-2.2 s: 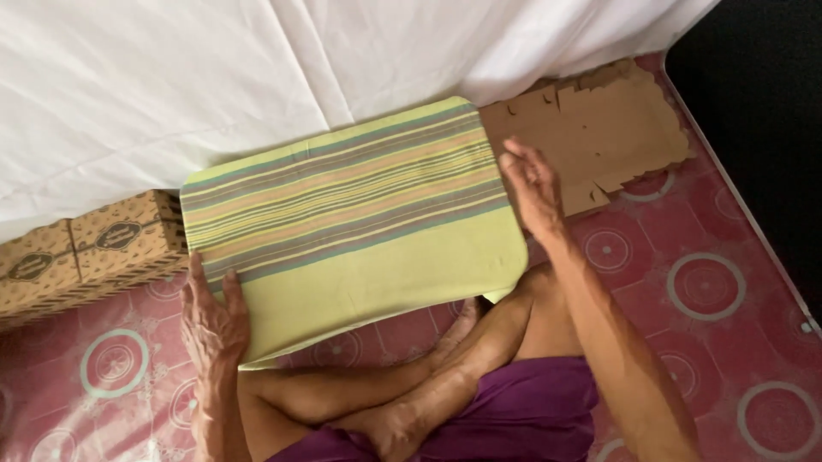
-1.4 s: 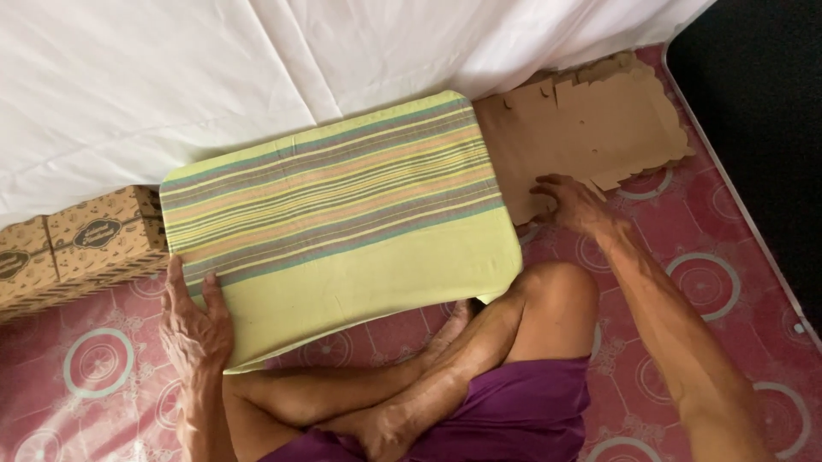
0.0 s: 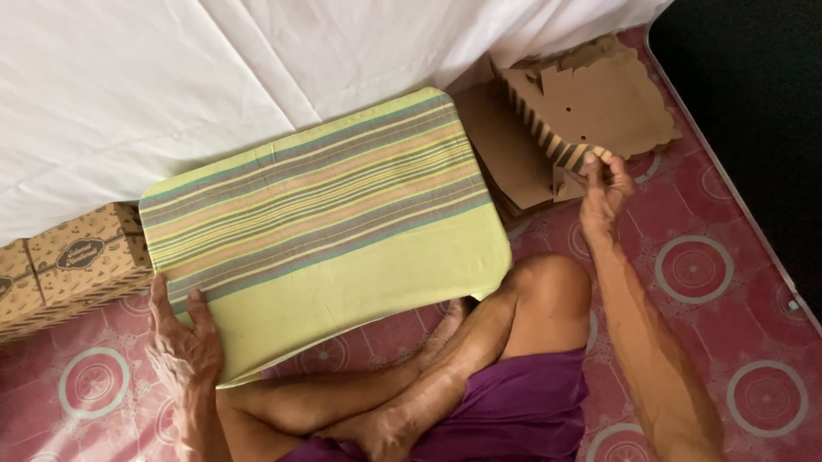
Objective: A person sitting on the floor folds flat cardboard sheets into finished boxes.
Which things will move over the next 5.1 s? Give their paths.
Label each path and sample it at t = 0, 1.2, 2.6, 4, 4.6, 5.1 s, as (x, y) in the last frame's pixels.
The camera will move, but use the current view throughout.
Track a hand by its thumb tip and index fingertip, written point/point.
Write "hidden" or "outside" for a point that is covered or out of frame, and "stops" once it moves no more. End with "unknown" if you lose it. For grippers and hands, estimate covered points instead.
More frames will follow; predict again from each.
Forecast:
flat printed cardboard box blank: (581, 113) (561, 120) (559, 123) (554, 124) (552, 113) (563, 109)
right hand: (590, 157)/(589, 158) (538, 177)/(535, 169) (536, 199)/(533, 179) (542, 190)/(528, 181) (583, 166)/(563, 151) (583, 156)/(562, 142)

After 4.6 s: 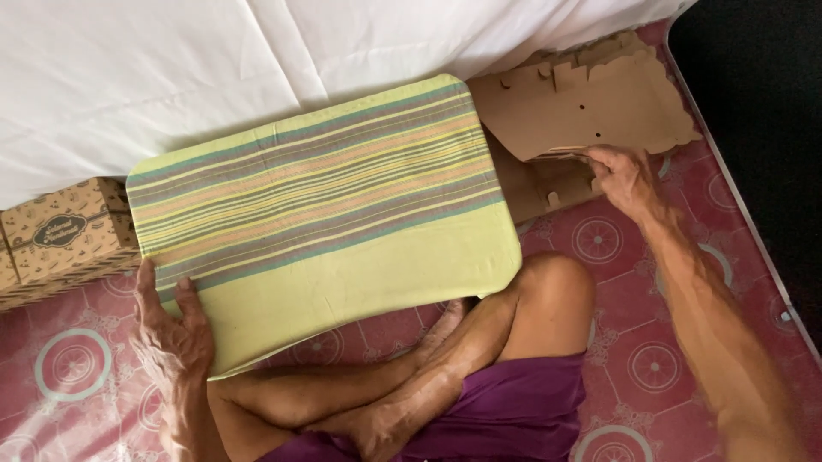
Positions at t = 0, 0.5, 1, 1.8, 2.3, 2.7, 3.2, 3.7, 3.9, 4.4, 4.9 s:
flat printed cardboard box blank: (578, 110) (591, 107) (620, 92) (585, 130) (342, 244) (291, 271) (288, 281) (301, 275) (299, 274) (298, 273) (332, 260)
left hand: (180, 278)/(144, 257) (182, 278)/(148, 254) (180, 281)/(145, 254) (188, 284)/(149, 260) (200, 286)/(153, 260) (210, 372)/(124, 325) (163, 367)/(163, 369) (150, 338)/(162, 344) (147, 339)/(161, 344) (165, 417)/(161, 423) (278, 393)/(215, 388)
right hand: (601, 168)/(582, 151) (604, 158)/(584, 142) (635, 120)/(625, 102) (642, 56)/(637, 36) (295, 303)/(262, 315) (241, 356)/(228, 362) (308, 349)/(278, 324) (374, 331)/(355, 323) (378, 315)/(361, 313) (376, 277)/(351, 263) (414, 294)/(393, 294)

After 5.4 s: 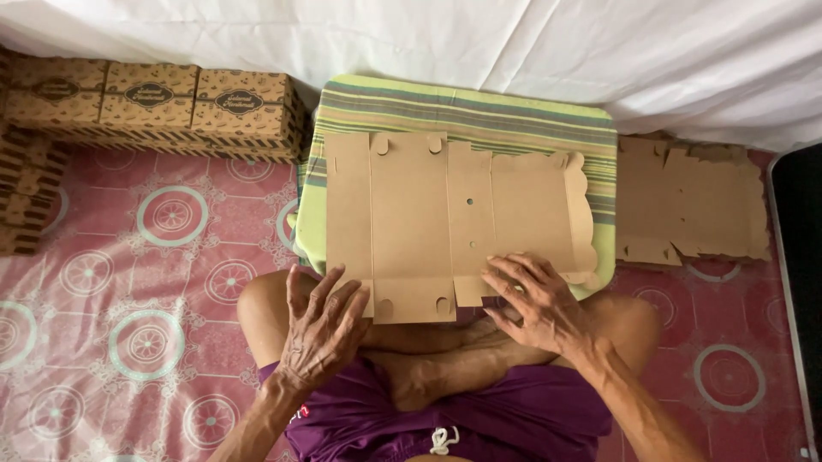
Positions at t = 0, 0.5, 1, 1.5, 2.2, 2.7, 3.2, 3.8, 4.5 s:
left hand: (367, 316)/(366, 287) (368, 270)/(358, 262) (397, 288)/(412, 260) (402, 285)/(440, 254) (426, 294)/(451, 293) (432, 300)/(456, 297) (425, 284)/(467, 270) (435, 283)/(461, 261) (398, 274)/(434, 264)
right hand: (490, 310)/(484, 272) (487, 278)/(488, 278) (484, 277)/(479, 273) (490, 314)/(492, 294) (566, 313)/(564, 301) (560, 293)/(559, 276) (551, 288)/(550, 267) (545, 283)/(544, 268) (560, 277)/(545, 266)

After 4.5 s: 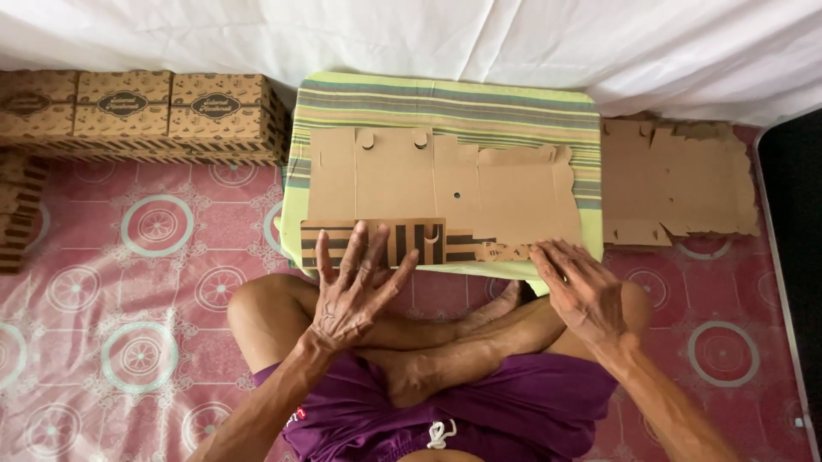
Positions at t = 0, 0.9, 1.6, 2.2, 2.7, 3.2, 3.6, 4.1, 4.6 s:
flat printed cardboard box blank: (442, 201) (445, 219) (446, 214) (440, 187) (442, 186) (435, 187) (433, 195) stops
left hand: (386, 266)/(420, 253) (354, 269)/(372, 249) (329, 218)/(358, 205) (346, 155)/(354, 164) (354, 141)/(346, 148) (360, 121)/(346, 134) (363, 130)/(350, 139) (421, 187)/(411, 147) (420, 186)/(413, 147)
right hand: (549, 261)/(533, 250) (607, 272)/(572, 253) (598, 231)/(569, 217) (532, 160)/(532, 148) (490, 137)/(485, 136) (472, 130)/(475, 141) (460, 135)/(477, 152) (470, 137)/(482, 138) (524, 136)/(543, 149)

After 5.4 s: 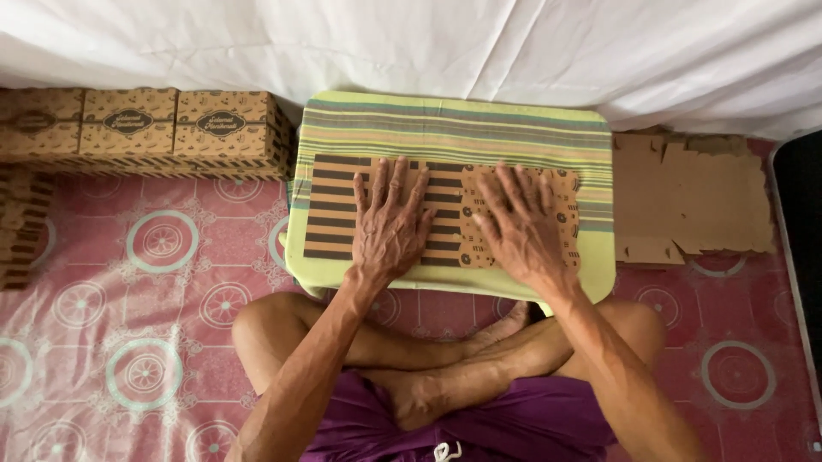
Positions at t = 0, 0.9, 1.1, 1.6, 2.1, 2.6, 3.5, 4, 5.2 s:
left hand: (431, 210)/(426, 172) (408, 241)/(392, 200) (349, 236)/(329, 195) (456, 235)/(454, 192) (361, 177)/(359, 140) (439, 229)/(439, 189) (447, 213)/(435, 177) (377, 195)/(373, 157) (449, 255)/(449, 213)
right hand: (476, 214)/(478, 174) (472, 235)/(487, 172) (473, 238)/(482, 176) (478, 231)/(476, 181) (482, 228)/(478, 182) (482, 227)/(477, 182) (482, 229)/(478, 184) (481, 229)/(480, 184) (472, 242)/(465, 194)

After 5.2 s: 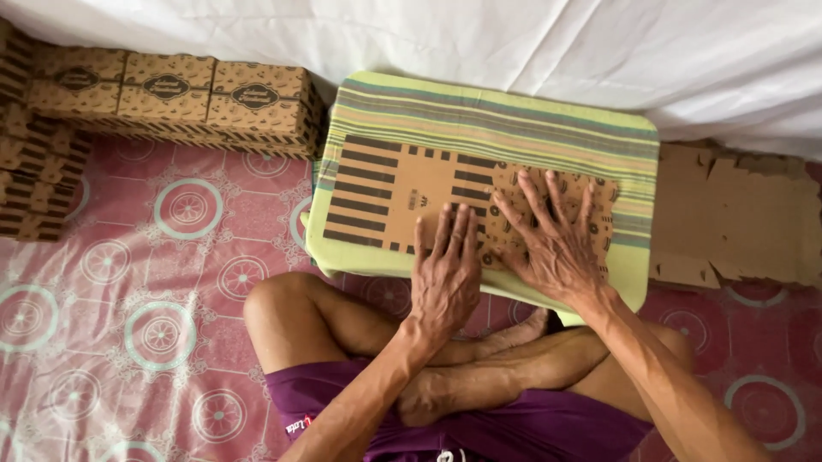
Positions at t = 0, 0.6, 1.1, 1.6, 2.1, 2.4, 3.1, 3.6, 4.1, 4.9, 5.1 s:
left hand: (471, 254)/(476, 212) (451, 257)/(464, 210) (374, 246)/(383, 199) (448, 208)/(461, 167) (404, 199)/(391, 164) (477, 223)/(484, 182) (474, 210)/(471, 167) (497, 212)/(504, 169) (386, 188)/(374, 147) stops
right hand: (497, 244)/(494, 193) (497, 243)/(492, 192) (498, 246)/(500, 195) (503, 243)/(499, 194) (502, 247)/(504, 197) (504, 246)/(505, 197) (536, 244)/(548, 191) (547, 241)/(550, 193) (543, 239)/(547, 191) (477, 258)/(472, 217) (545, 271)/(538, 229)

